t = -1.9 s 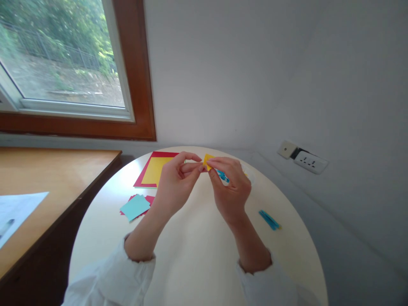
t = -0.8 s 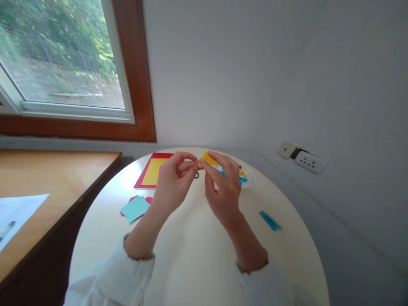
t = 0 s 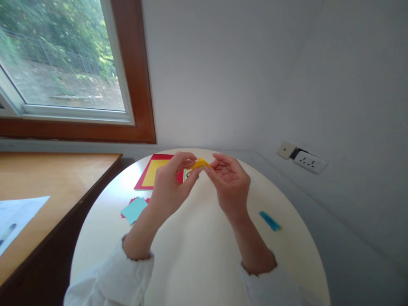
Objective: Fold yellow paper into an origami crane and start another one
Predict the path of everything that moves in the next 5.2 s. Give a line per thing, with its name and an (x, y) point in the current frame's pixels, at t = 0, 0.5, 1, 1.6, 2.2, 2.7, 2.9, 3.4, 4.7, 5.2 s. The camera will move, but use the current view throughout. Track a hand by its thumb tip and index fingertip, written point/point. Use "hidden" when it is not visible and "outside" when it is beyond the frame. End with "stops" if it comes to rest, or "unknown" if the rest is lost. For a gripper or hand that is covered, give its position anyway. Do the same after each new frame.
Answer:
yellow origami crane: (201, 163) (200, 165) (202, 165) (206, 168) (205, 174) (204, 174) (205, 174) stops
left hand: (200, 169)/(196, 163) (201, 167)/(195, 164) (201, 174)/(201, 161) (195, 168)/(198, 170) (201, 172)/(201, 174) (204, 175)/(203, 175) (205, 174)/(201, 176) (204, 175)/(196, 179) (200, 175)/(194, 174) (200, 176)/(195, 174)
right hand: (206, 166)/(213, 156) (204, 168)/(211, 155) (210, 164)/(211, 158) (209, 163)/(211, 156) (202, 175)/(208, 173) (204, 173)/(205, 174) stops

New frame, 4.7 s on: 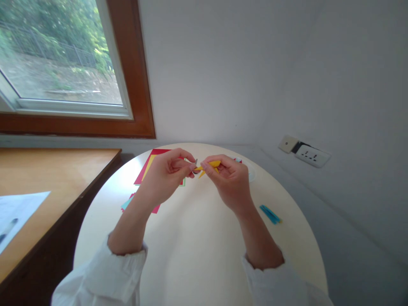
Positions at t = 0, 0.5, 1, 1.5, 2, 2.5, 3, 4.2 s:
yellow origami crane: (208, 166) (208, 165) (207, 166) (207, 166) (206, 166) (200, 157) stops
left hand: (200, 167)/(194, 166) (200, 168)/(194, 166) (199, 165)/(194, 165) (200, 166)/(194, 163) (199, 166)/(193, 164) (194, 161)/(189, 160) (200, 162)/(192, 161) (199, 160)/(194, 162)

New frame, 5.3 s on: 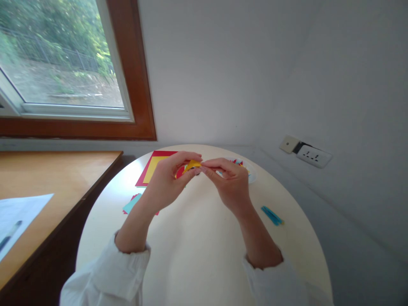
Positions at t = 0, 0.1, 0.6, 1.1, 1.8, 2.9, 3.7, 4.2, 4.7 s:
yellow origami crane: (193, 165) (193, 165) (191, 165) (190, 162) (188, 163) (188, 161) (190, 160) (199, 157) (200, 159)
left hand: (202, 168)/(204, 162) (201, 168)/(202, 162) (200, 164)/(200, 166) (199, 161)/(197, 162) (195, 163)/(194, 163) (198, 162)/(192, 160) (194, 161)/(189, 157) (198, 163)/(196, 152) (197, 163)/(198, 156)
right hand: (201, 167)/(199, 167) (200, 167)/(199, 167) (201, 167)/(199, 169) (201, 162)/(200, 164) (198, 163)/(200, 168) (197, 161)/(202, 164) (199, 159)/(204, 149) (210, 158)/(215, 155) (205, 159)/(213, 150)

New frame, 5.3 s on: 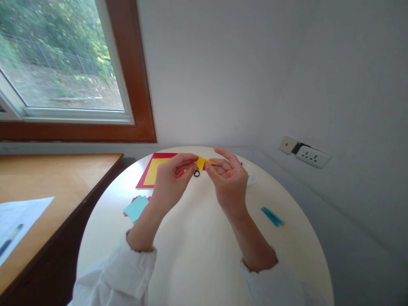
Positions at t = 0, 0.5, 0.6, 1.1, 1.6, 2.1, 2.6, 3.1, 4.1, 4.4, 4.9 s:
yellow origami crane: (201, 162) (201, 164) (201, 164) (201, 165) (203, 175) (199, 202) (204, 199) stops
left hand: (198, 166)/(199, 160) (199, 166)/(197, 160) (200, 166)/(197, 160) (201, 167)/(195, 162) (201, 177)/(200, 170) (201, 204)/(201, 199) (207, 202)/(205, 203) (204, 199)/(204, 202) (202, 201)/(194, 198) (204, 203)/(199, 202) (199, 202)/(197, 202)
right hand: (203, 163)/(212, 150) (204, 164)/(211, 151) (204, 164)/(211, 152) (202, 165)/(210, 156) (204, 176)/(207, 174) (202, 203)/(202, 200) (208, 197)/(209, 196) (202, 204)/(207, 196) (206, 202)/(208, 194) (207, 201)/(211, 199) (208, 203)/(208, 203)

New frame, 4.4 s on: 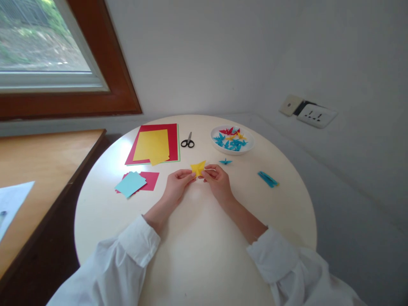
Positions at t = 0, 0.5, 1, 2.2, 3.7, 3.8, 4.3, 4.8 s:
yellow origami crane: (198, 168) (197, 171) (197, 169) (197, 174) (197, 178) stops
right hand: (200, 171)/(205, 169) (202, 173)/(202, 173) (203, 172)/(201, 174) (199, 174)/(203, 174) (197, 177)/(201, 175) (198, 177)/(201, 177) (198, 178)/(197, 177) (198, 176)/(199, 179)

